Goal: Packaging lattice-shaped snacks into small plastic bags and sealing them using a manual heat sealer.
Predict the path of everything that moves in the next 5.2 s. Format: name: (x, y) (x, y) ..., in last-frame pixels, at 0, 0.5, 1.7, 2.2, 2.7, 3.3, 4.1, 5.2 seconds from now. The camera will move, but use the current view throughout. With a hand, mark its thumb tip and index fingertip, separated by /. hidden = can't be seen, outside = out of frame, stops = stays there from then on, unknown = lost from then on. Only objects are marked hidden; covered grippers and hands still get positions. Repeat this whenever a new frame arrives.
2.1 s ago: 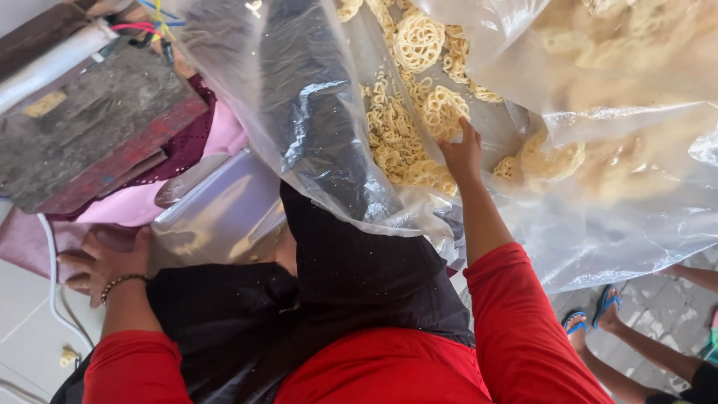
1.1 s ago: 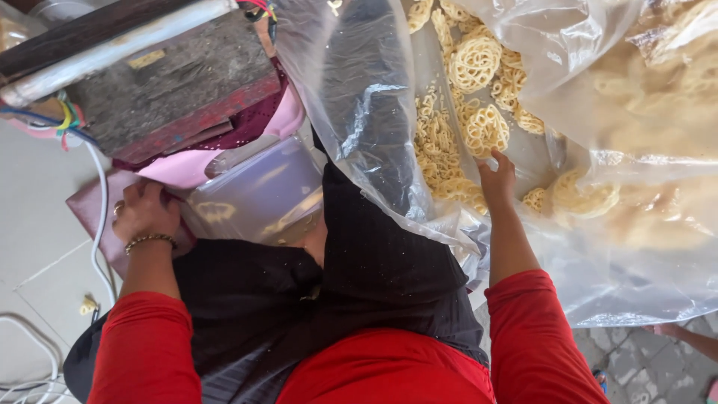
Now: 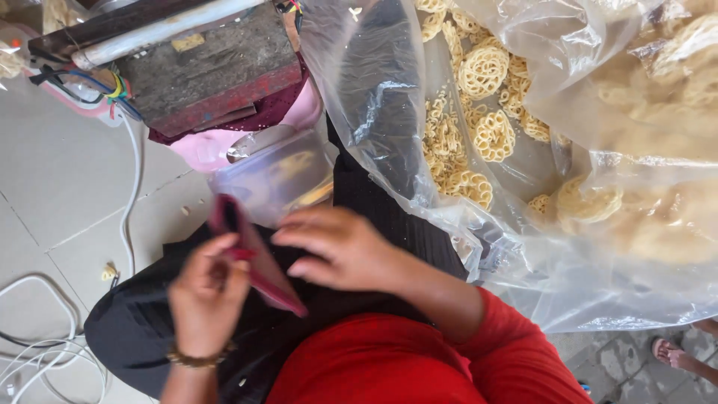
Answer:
maroon leather zip pouch: (258, 258) (306, 258) (203, 251) (137, 191) (163, 187) (158, 207) stops
bunch of lattice crackers: (494, 136) (494, 136) (494, 136) (494, 136) (496, 131) (517, 142) (436, 36) (467, 104)
small clear plastic bag: hidden hidden hidden hidden hidden hidden (271, 173) (378, 228)
left hand: (239, 268)/(228, 239) (304, 271)/(301, 240) (160, 255)/(160, 228) (111, 186)/(114, 171) (166, 171)/(170, 162) (218, 181)/(218, 183) (262, 190)/(248, 166) (380, 261)/(385, 231)
right hand: (299, 260)/(288, 230) (317, 272)/(308, 255) (257, 271)/(258, 265) (486, 158)/(487, 147) (493, 143)/(526, 127) (525, 148)/(531, 145) (451, 29)/(450, 8) (493, 140)/(506, 107)

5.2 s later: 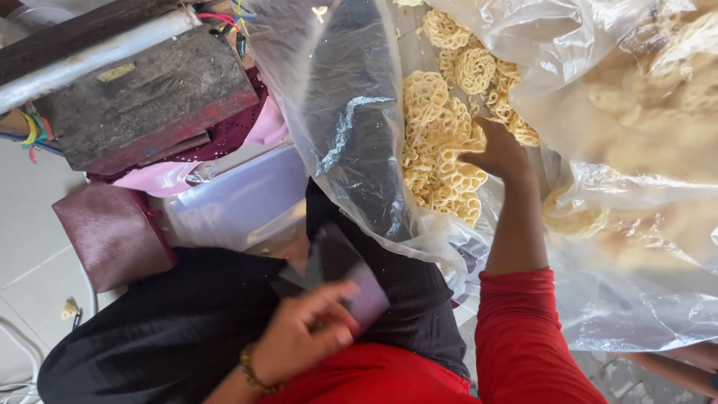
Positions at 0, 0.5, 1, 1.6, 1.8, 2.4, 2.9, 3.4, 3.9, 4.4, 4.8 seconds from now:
bunch of lattice crackers: (440, 112) (451, 116) (419, 223) (320, 390) (327, 375) (272, 376) (289, 397) (297, 390) (258, 397) (231, 368) (209, 374)
small clear plastic bag: (337, 283) (352, 326) (279, 325) (305, 375) (317, 372) (279, 354) (296, 365) (304, 366) (269, 371) (247, 347) (227, 350)
left hand: (339, 324)/(345, 285) (304, 306)/(310, 279) (232, 315)/(244, 307) (239, 343)/(250, 346) (266, 352)/(277, 326) (273, 362)/(270, 304) (307, 383)/(300, 304) (311, 373)/(307, 322) (219, 388)/(223, 337) (175, 360)/(187, 344) (164, 347)/(162, 345)
right hand: (466, 156)/(479, 119) (462, 137)/(476, 130) (474, 247)/(474, 216) (388, 376)/(374, 346) (366, 374)/(353, 348) outside/(283, 356) (297, 338)/(281, 341) (299, 347)/(288, 348) (326, 312)/(314, 307) (327, 293)/(327, 296) (306, 308)/(299, 309)

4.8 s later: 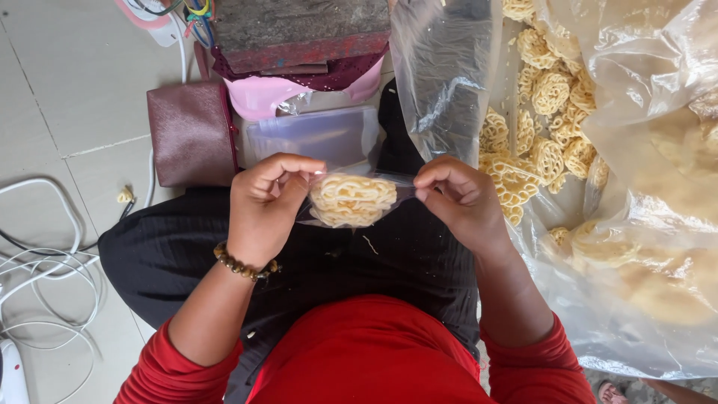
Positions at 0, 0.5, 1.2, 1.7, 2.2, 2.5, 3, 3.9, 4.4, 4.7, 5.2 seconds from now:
bunch of lattice crackers: (352, 199) (320, 69) (309, 45) (312, 77) (360, 207) (411, 244) (439, 234) (423, 362) (394, 320) (366, 259) (351, 230)
small clear plastic bag: (355, 198) (318, 75) (309, 51) (314, 83) (360, 207) (412, 245) (444, 234) (418, 358) (405, 324) (369, 257) (351, 230)
left hand: (314, 174)/(320, 167) (260, 49)/(265, 41) outside (250, 28)/(249, 24) (309, 196)/(304, 189) (363, 219)/(361, 212) (381, 219)/(377, 210) (391, 400)/(418, 389) (399, 347)/(414, 298) (365, 248)/(363, 220) (318, 193)/(322, 192)
right hand: (417, 191)/(416, 186) (391, 18)/(386, 21) outside (380, 9)/outside (390, 185)/(392, 168) (445, 223)/(444, 210) (553, 241)/(555, 223) (409, 362)/(413, 336) (394, 303)/(379, 279) (413, 256)/(411, 214) (412, 182)/(399, 192)

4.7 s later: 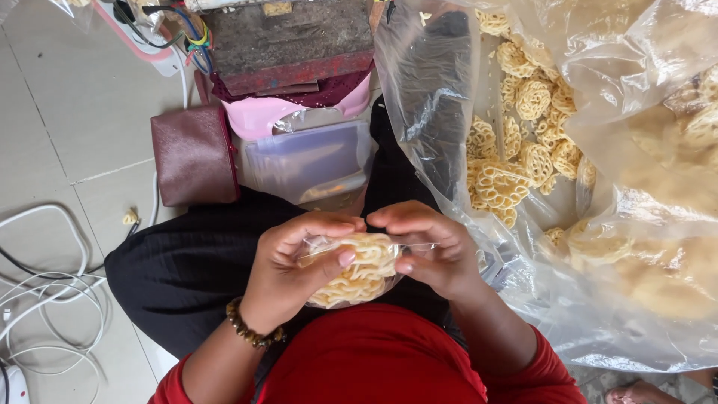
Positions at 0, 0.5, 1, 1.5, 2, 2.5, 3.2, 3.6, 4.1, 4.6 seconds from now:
bunch of lattice crackers: (352, 270) (339, 244) (335, 211) (329, 146) (315, 83) (314, 80) (314, 77) (314, 78) (317, 85) (336, 157)
small clear plastic bag: (355, 268) (339, 244) (335, 213) (327, 150) (315, 89) (315, 86) (315, 84) (315, 85) (318, 91) (337, 157)
left hand: (351, 260)/(348, 233) (305, 209)/(309, 207) (302, 173)/(299, 155) (281, 89)/(287, 92) (253, 24)/(255, 33) (252, 22)/(256, 24) (252, 22)/(256, 23) (252, 24)/(256, 24) (256, 31)/(260, 34) (290, 112)/(287, 123)
right hand: (398, 267)/(394, 226) (397, 196)/(385, 206) (389, 152)/(390, 169) (379, 71)/(372, 92) (352, 11)/(347, 12) (351, 8)/(348, 7) (351, 5)/(349, 5) (351, 5)/(348, 5) (355, 10)/(354, 15) (370, 106)/(363, 84)

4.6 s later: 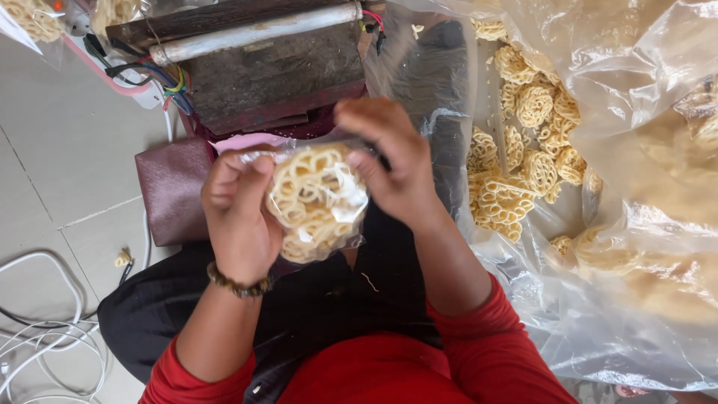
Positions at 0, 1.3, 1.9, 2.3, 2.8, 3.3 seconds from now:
small clear plastic bag: hidden hidden (304, 189) (304, 174) (380, 231) (409, 289)
handful of round lattice crackers: (534, 104) (534, 104) (534, 104) (534, 104) (531, 101) (499, 195)
left hand: (261, 159)/(260, 169) (183, 181)/(176, 173) (299, 201)/(284, 178) (285, 186)/(284, 163) (393, 271)/(391, 241) (365, 258)/(362, 233)
right hand: (347, 147)/(336, 123) (403, 234)/(392, 222) (507, 202)/(532, 186) (533, 153)/(547, 145) (536, 123)/(545, 106) (502, 202)/(512, 196)

